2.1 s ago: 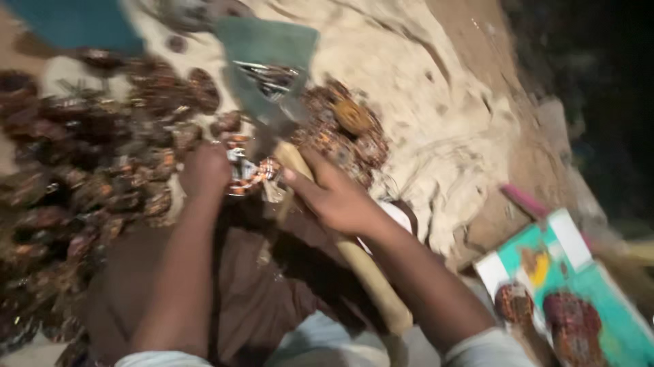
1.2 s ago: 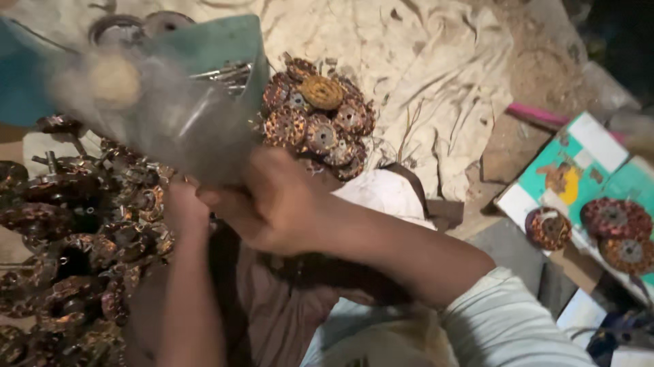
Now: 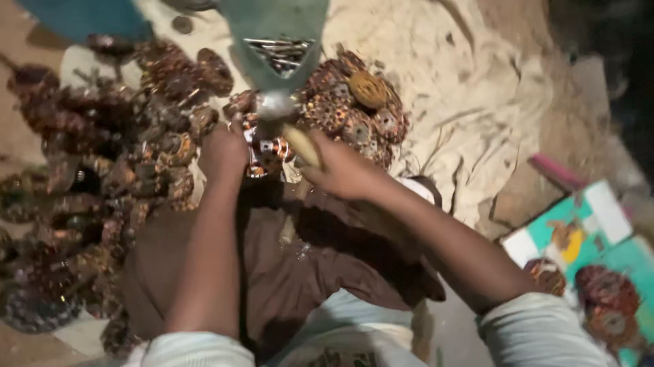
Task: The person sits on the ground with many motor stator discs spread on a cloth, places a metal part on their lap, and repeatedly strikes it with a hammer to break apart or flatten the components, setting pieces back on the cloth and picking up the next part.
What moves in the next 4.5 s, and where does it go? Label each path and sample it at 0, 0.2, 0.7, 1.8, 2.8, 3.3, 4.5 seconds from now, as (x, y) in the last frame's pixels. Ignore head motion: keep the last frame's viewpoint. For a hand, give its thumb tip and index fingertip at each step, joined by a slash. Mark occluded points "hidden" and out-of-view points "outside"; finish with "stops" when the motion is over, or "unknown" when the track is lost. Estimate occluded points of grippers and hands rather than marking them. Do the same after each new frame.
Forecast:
large wooden-handled hammer: (301, 145) (365, 150) (345, 158) (308, 167) (373, 99) (368, 139) (305, 226)
copper-wound stator with silver core: (264, 151) (264, 142) (275, 134) (264, 142) (263, 142) (262, 142) (250, 180)
left hand: (236, 117)/(228, 132) (243, 112)/(232, 125) (252, 110)/(236, 118) (241, 114)/(236, 131) (239, 115)/(234, 132) (238, 115)/(234, 130) (220, 159)/(227, 173)
right hand: (297, 162)/(301, 118) (329, 142)/(333, 110) (324, 144)/(321, 137) (291, 142)/(297, 113) (352, 126)/(369, 87) (362, 134)/(362, 121) (317, 221)/(328, 197)

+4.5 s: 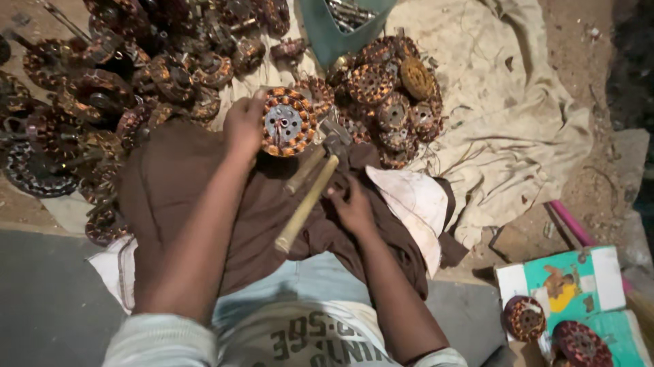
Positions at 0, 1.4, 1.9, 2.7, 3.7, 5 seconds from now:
copper-wound stator with silver core: (283, 122) (304, 186) (295, 177) (294, 186) (299, 179) (387, 125)
left hand: (264, 89)/(263, 108) (299, 169)/(302, 170) (288, 161)/(288, 162) (299, 168)/(282, 172) (289, 162)/(289, 161) (263, 150)/(272, 150)
right hand: (328, 188)/(345, 170) (297, 204)/(308, 188) (316, 192)/(326, 183) (304, 207)/(295, 212) (347, 169)/(385, 129) (396, 143)/(387, 146)

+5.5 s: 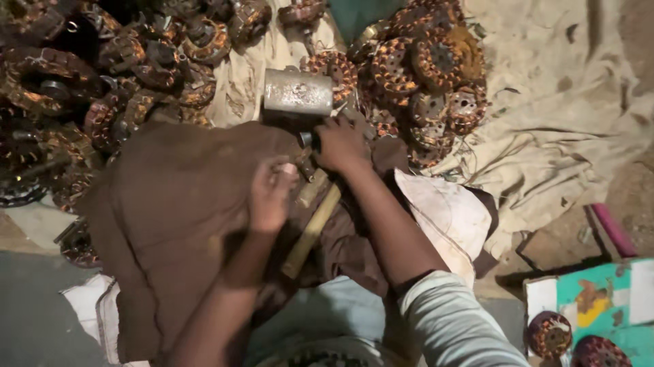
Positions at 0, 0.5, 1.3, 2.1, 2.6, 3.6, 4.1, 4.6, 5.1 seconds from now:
short dark metal pipe: (311, 138) (313, 138) (318, 134) (318, 134) (318, 134) (307, 139) (326, 68) (311, 82) (303, 82)
steel motor shaft: hidden hidden (344, 143) (326, 126) outside hidden hidden hidden hidden
left hand: (292, 164)/(290, 155) (298, 169)/(296, 165) (315, 174)/(306, 144) (310, 161)/(303, 159) (324, 162)/(317, 146) (249, 149)/(251, 136) (267, 149)/(272, 137) (308, 162)/(301, 148) (195, 85)/(186, 36)
right hand: (318, 153)/(316, 128) (319, 142)/(322, 129) (342, 153)/(345, 131) (336, 130)/(357, 86) outside (317, 145)/(317, 133) (321, 93)/(338, 68) (318, 108)/(342, 69) (348, 148)/(363, 135)

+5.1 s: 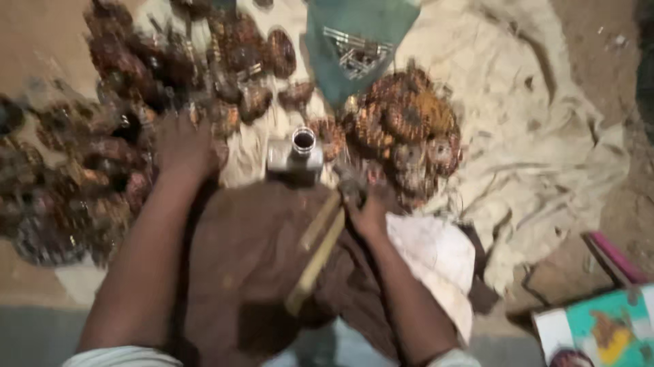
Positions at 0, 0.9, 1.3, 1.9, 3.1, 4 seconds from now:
large wooden-handled hammer: (329, 241) (329, 241) (329, 241) (329, 241) (329, 242) (334, 120)
copper-wound stator with rusty core: hidden (116, 148) (248, 148) (277, 128) (297, 146) (324, 144)
left hand: (214, 157)/(208, 120) (102, 140)/(96, 115) (254, 137)/(240, 122) (299, 125)/(273, 99) (298, 116)/(294, 108) (311, 112)/(308, 129)
right hand: (346, 198)/(359, 186) (336, 199)/(356, 181) (341, 199)/(361, 180) (334, 201)/(358, 186) (324, 204)/(364, 178) (381, 117)/(390, 105)

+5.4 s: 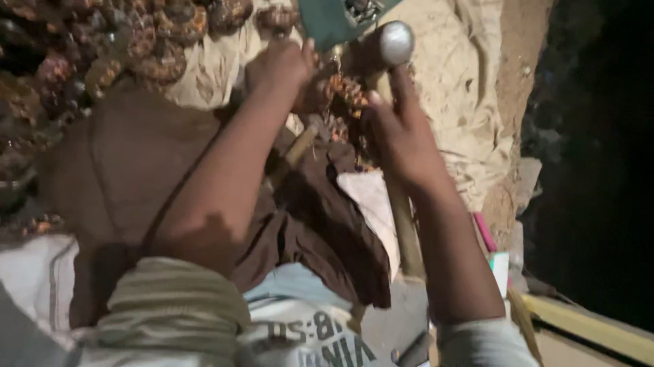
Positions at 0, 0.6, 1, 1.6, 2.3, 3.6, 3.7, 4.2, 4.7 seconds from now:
large wooden-handled hammer: (393, 143) (371, 155) (606, 121) (552, 148) (534, 154) (501, 114) (460, 106) (479, 112) (439, 116)
left hand: (308, 43)/(292, 65) (303, 64)/(293, 57) (300, 44)/(284, 55) (302, 41)/(288, 57) (299, 41)/(286, 52) (298, 43)/(286, 55) (298, 39)/(288, 56) (298, 44)/(289, 56) (300, 48)/(286, 55)
right hand: (382, 94)/(393, 54) (361, 112)/(379, 83) outside/(641, 51) (603, 120)/(582, 95) (562, 130)/(552, 104) (498, 106)/(529, 60) (458, 92)/(487, 64) (476, 129)/(503, 94) (428, 116)/(436, 83)

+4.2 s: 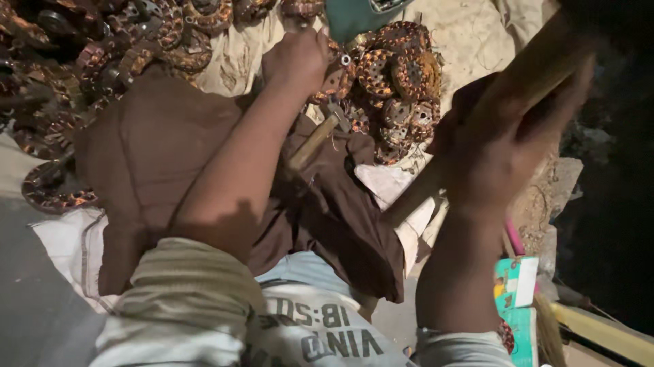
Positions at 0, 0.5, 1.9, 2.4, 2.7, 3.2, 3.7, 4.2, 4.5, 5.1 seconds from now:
large wooden-handled hammer: (506, 97) (461, 103) (380, 189) (325, 179) (307, 160) stops
copper-wound stator with rusty core: (331, 77) (328, 76) (320, 73) (232, 135) (248, 150) (377, 138) (372, 128) (367, 119) stops
short dark metal pipe: hidden hidden hidden (301, 128) (301, 128) (301, 128) (291, 123) (287, 128) (293, 127) (330, 203)
left hand: (321, 32)/(312, 44) (322, 36)/(309, 44) (312, 36)/(300, 53) (236, 126)/(260, 136) (240, 128)/(269, 139) (257, 156)/(247, 133) (225, 135)/(196, 115) (222, 131)/(198, 116) (220, 129)/(196, 114) (249, 147)/(285, 159)
right hand: (501, 116)/(536, 78) (450, 103)/(462, 68) (377, 158)/(394, 138) (323, 174)/(339, 152) (279, 205)/(302, 165) (401, 150)/(392, 143) (307, 130)/(303, 115) (296, 138)/(296, 128) (293, 134)/(299, 118) (312, 215)/(308, 179)

